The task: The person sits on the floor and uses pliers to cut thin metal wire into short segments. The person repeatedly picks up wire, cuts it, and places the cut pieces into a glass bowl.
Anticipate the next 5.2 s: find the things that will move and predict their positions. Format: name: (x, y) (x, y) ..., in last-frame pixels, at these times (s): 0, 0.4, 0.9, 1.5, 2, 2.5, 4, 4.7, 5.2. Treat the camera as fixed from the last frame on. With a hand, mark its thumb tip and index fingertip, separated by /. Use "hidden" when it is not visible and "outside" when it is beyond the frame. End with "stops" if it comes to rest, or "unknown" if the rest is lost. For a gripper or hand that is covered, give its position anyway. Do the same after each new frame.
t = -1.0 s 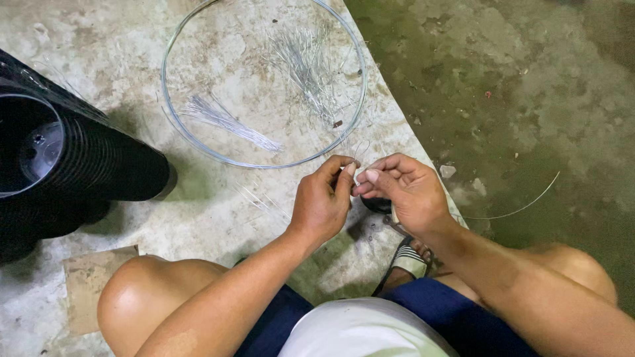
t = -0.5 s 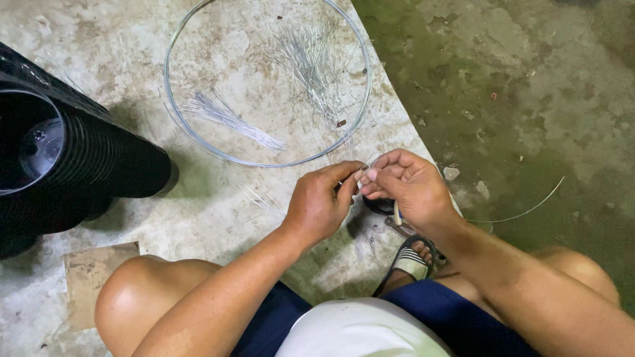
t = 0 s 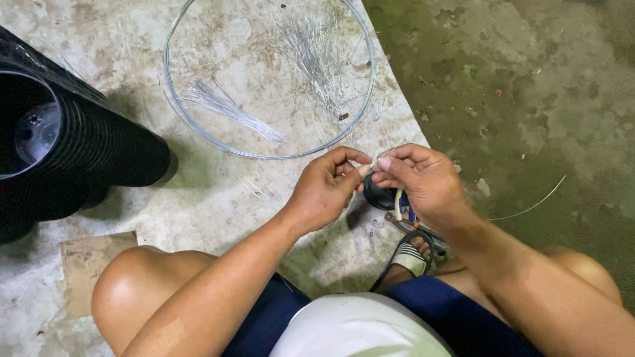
bundle of thin bent wires: (367, 171) (365, 169) (364, 170) (364, 172) (364, 173) (363, 172) (361, 184) (361, 175) (359, 169)
left hand: (364, 173)/(368, 166) (360, 175)/(364, 162) (362, 176)/(363, 167) (361, 177)/(362, 167) (362, 178)/(363, 170) (364, 179)/(362, 171) (361, 190)/(361, 184) (357, 180)/(360, 172) (356, 169)/(356, 161)
right hand: (388, 162)/(382, 159) (390, 156)/(385, 158) (407, 154)/(395, 157) (394, 161)/(386, 159) (393, 163)/(386, 161) (392, 164)/(386, 162) (377, 187)/(377, 179) (375, 180)/(371, 179) (372, 177)/(374, 171)

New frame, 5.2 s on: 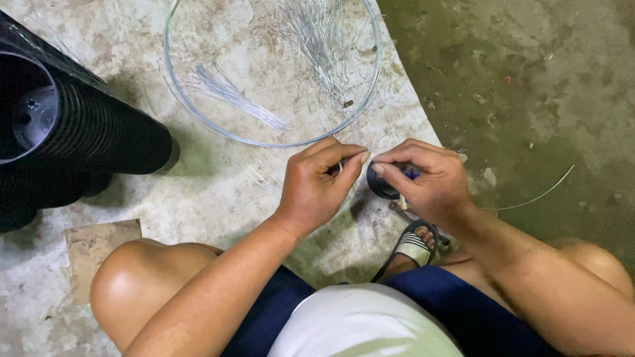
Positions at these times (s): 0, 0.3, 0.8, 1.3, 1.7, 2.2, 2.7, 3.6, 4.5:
bundle of thin bent wires: (365, 160) (367, 166) (380, 192) (388, 197) (372, 174) (363, 179) (366, 170) (367, 167) (378, 184)
left hand: (362, 160)/(363, 152) (364, 171)/(367, 164) (375, 198)/(379, 191) (379, 204)/(384, 193) (367, 175)/(368, 168) (356, 171)/(357, 178) (361, 168)/(363, 167) (367, 175)/(367, 165) (369, 193)/(376, 183)
right hand: (379, 169)/(381, 162) (381, 175)/(382, 172) (392, 185)/(390, 183) (393, 189)/(388, 195) (383, 176)/(376, 178) (373, 175)/(369, 174) (381, 170)/(377, 168) (381, 176)/(388, 177) (391, 182)/(383, 184)

